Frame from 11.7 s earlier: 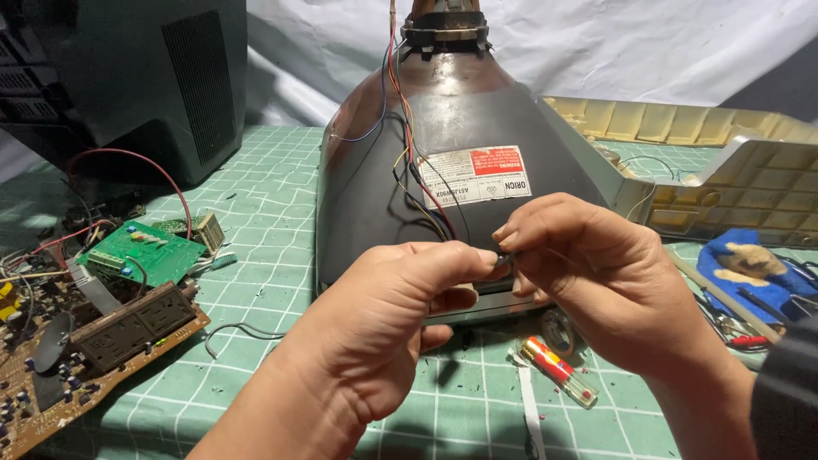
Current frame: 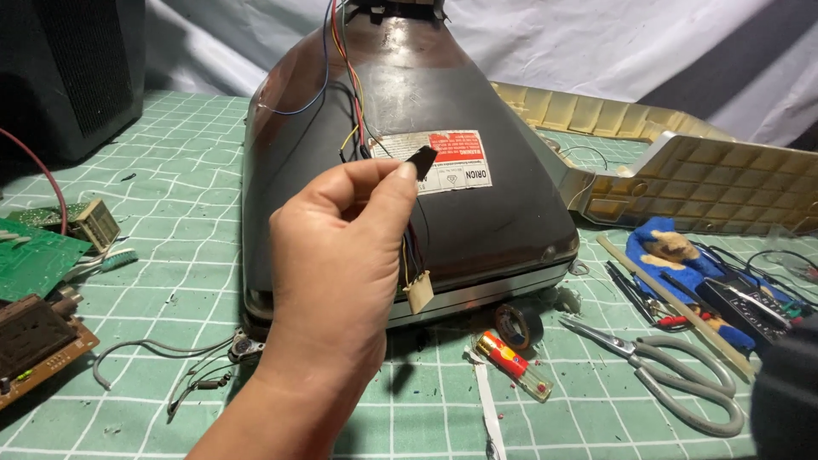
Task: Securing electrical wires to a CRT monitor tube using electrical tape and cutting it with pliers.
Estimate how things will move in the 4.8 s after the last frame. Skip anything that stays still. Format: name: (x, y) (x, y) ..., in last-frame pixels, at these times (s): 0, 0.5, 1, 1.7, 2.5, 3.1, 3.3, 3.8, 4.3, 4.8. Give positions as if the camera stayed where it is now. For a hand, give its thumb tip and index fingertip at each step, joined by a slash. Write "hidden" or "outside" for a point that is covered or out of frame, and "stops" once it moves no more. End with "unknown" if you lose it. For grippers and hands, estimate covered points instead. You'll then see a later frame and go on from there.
small piece of black electrical tape: (422, 161) (443, 177) (535, 229) (545, 262) (499, 257) (467, 254) (468, 243) (480, 226) (537, 163) (455, 140)
colored wire bundle with white connector: (363, 143) (363, 143) (363, 143) (363, 143) (363, 143) (363, 143) (363, 143) (363, 143) (362, 144) (343, 147)
left hand: (408, 169)/(415, 176) (428, 182)/(429, 187) (513, 241)/(513, 240) (521, 264)/(521, 268) (503, 294)/(501, 298) (454, 240)/(455, 243) (453, 230)/(452, 233) (463, 215)/(471, 226) (421, 170)/(378, 186) (372, 161)/(365, 166)

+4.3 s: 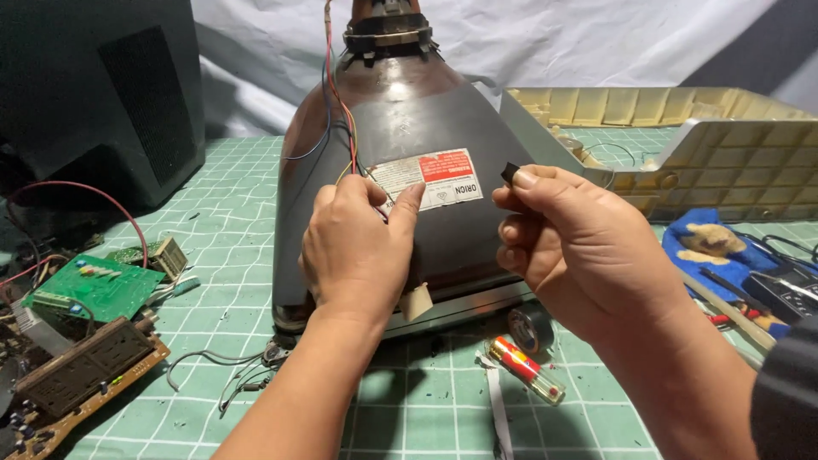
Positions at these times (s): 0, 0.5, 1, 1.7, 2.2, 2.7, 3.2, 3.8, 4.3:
small piece of black electrical tape: (510, 172) (435, 160) (351, 185) (339, 178) (340, 174) (337, 177) (335, 173) (344, 171) (352, 169)
colored wire bundle with white connector: (358, 172) (340, 178) (315, 179) (317, 172) (318, 166) (319, 169) (319, 170) (330, 164) (336, 165)
left hand: (415, 188)/(381, 206) (368, 185)/(363, 190) (346, 200)/(340, 187) (342, 198)/(342, 176) (346, 197)/(344, 173) (335, 205)/(342, 173) (348, 200)/(352, 171) (350, 168)/(364, 172) (354, 179)/(360, 173)
right hand: (520, 183)/(521, 181) (443, 163)/(448, 163) (357, 184)/(371, 185) (351, 176)/(365, 176) (351, 173)/(366, 172) (335, 173)/(356, 179) (369, 158)/(367, 160) (347, 197)/(353, 199) (359, 177)/(360, 183)

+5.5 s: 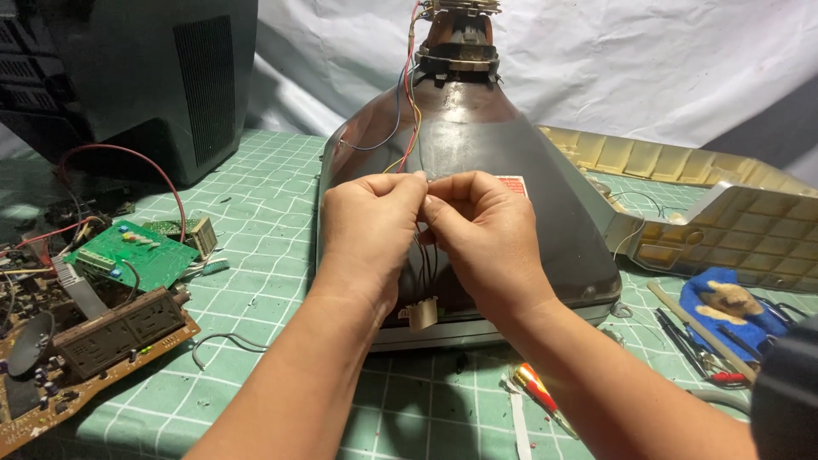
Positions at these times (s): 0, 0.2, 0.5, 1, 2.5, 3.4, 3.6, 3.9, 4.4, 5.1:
small piece of black electrical tape: hidden hidden (423, 184) (410, 177) (415, 176) (409, 171) stops
colored wire bundle with white connector: (414, 171) (413, 172) (413, 174) (401, 179) (405, 173) (398, 176) (387, 173) (396, 177) (385, 174) (393, 170)
left hand: (420, 181)/(435, 190) (417, 175)/(425, 185) (426, 172)/(433, 185) (417, 187)/(424, 198) (421, 178)/(424, 196) (410, 190)/(421, 202) (414, 192)/(427, 205) (411, 185)/(426, 198) stops
right hand: (420, 199)/(419, 190) (422, 200)/(420, 191) (437, 187)/(432, 183) (413, 186)/(409, 188) (412, 160)/(396, 162) (419, 162)/(391, 172) (408, 168)/(394, 174) (413, 161)/(394, 171) (406, 158)/(389, 167) (415, 152)/(392, 167)

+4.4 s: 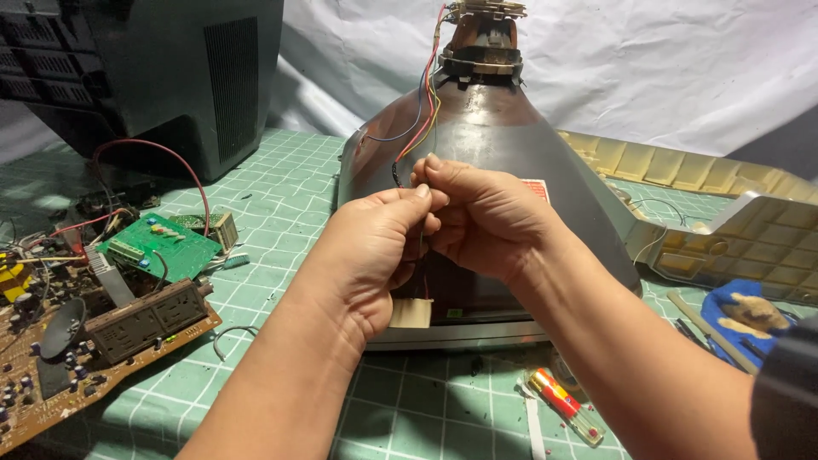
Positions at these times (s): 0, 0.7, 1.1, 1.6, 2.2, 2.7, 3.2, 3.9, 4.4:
small piece of black electrical tape: (430, 174) (428, 171) (424, 176) (454, 181) (448, 177) (408, 151) (376, 153) (381, 157) (385, 158)
colored wire bundle with white connector: (408, 175) (416, 172) (408, 174) (442, 177) (437, 172) (399, 135) (366, 136) (370, 136) (373, 135)
red and yellow lighter: (564, 405) (564, 405) (564, 405) (564, 405) (557, 414) (542, 228) (416, 224) (408, 215) (407, 200)
left hand: (430, 188)/(442, 199) (435, 185)/(447, 196) (425, 195)/(435, 199) (454, 204)/(461, 197) (452, 186)/(456, 193) (404, 168)/(417, 164) (366, 174)/(368, 165) (370, 177)/(373, 169) (381, 179)/(378, 176)
right hand: (429, 160)/(412, 168) (439, 155)/(415, 168) (493, 162)/(479, 162) (611, 366)/(606, 377) (559, 433)/(560, 407) (535, 238)/(522, 188) (419, 161)/(378, 215) (402, 177)/(380, 197) (401, 165)/(378, 183)

